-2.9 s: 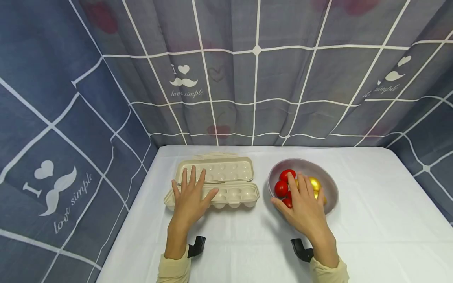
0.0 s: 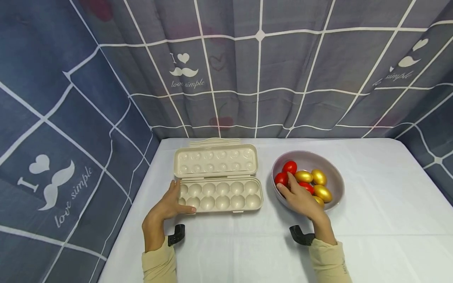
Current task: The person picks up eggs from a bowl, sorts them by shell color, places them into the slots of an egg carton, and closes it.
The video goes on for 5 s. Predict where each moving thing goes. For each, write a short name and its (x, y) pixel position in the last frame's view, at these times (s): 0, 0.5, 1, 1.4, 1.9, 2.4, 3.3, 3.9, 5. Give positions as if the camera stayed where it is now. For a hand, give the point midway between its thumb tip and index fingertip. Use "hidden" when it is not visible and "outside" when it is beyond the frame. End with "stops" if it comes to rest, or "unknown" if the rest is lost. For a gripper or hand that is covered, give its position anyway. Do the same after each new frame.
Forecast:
red egg: hidden (286, 190) (285, 187) (284, 184) (282, 181) (274, 176) (230, 193) (216, 185) (212, 182)
right hand: (282, 179) (281, 190) (281, 185) (281, 186) (280, 182) (272, 177) (227, 194) (211, 185) (209, 183)

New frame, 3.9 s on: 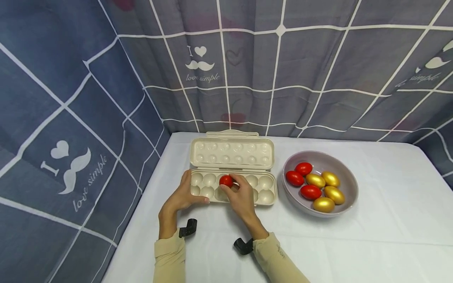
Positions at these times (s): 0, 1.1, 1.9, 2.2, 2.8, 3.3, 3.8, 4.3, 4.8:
right hand: (222, 181) (219, 179) (229, 182) (232, 178) (270, 165) (284, 164) (296, 168) (295, 170) (295, 173)

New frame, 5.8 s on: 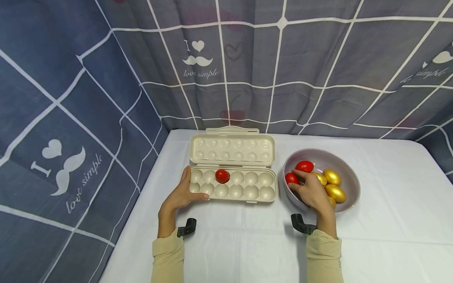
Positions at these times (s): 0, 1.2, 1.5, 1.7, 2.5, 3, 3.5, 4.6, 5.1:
red egg: (292, 179) (292, 173) (292, 171) (291, 170) (276, 168) (252, 170) (239, 173) (239, 175) (236, 176)
right hand: (291, 178) (291, 172) (291, 171) (290, 171) (274, 168) (248, 171) (235, 174) (235, 176) (232, 177)

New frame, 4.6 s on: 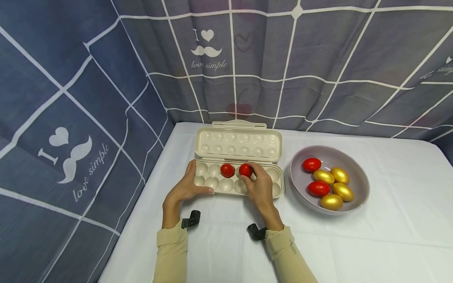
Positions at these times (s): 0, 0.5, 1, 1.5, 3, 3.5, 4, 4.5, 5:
red egg: (311, 165) (311, 165) (311, 165) (311, 165) (311, 165) (311, 165) (310, 165) (305, 167) (302, 170)
right hand: (241, 171) (238, 172) (240, 173) (241, 172) (312, 154) (315, 157) (306, 162) (305, 164) (304, 166)

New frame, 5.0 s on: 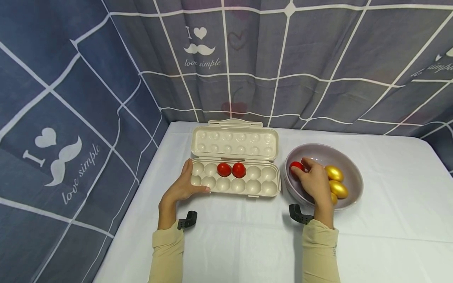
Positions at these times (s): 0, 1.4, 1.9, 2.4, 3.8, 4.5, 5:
red egg: (297, 168) (294, 171) (293, 169) (301, 163) (274, 155) (257, 162) (253, 166)
right hand: (298, 164) (292, 172) (294, 168) (302, 162) (274, 155) (254, 163) (250, 167)

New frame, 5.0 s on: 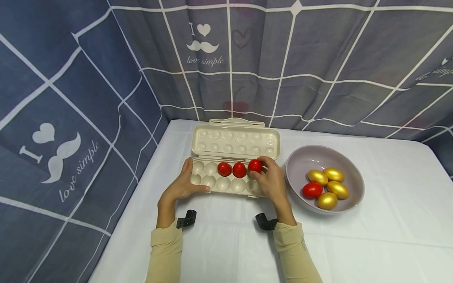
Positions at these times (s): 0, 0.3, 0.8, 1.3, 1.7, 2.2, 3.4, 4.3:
right hand: (251, 168) (250, 170) (250, 170) (251, 168) (252, 167) (252, 167) (270, 161) (291, 162)

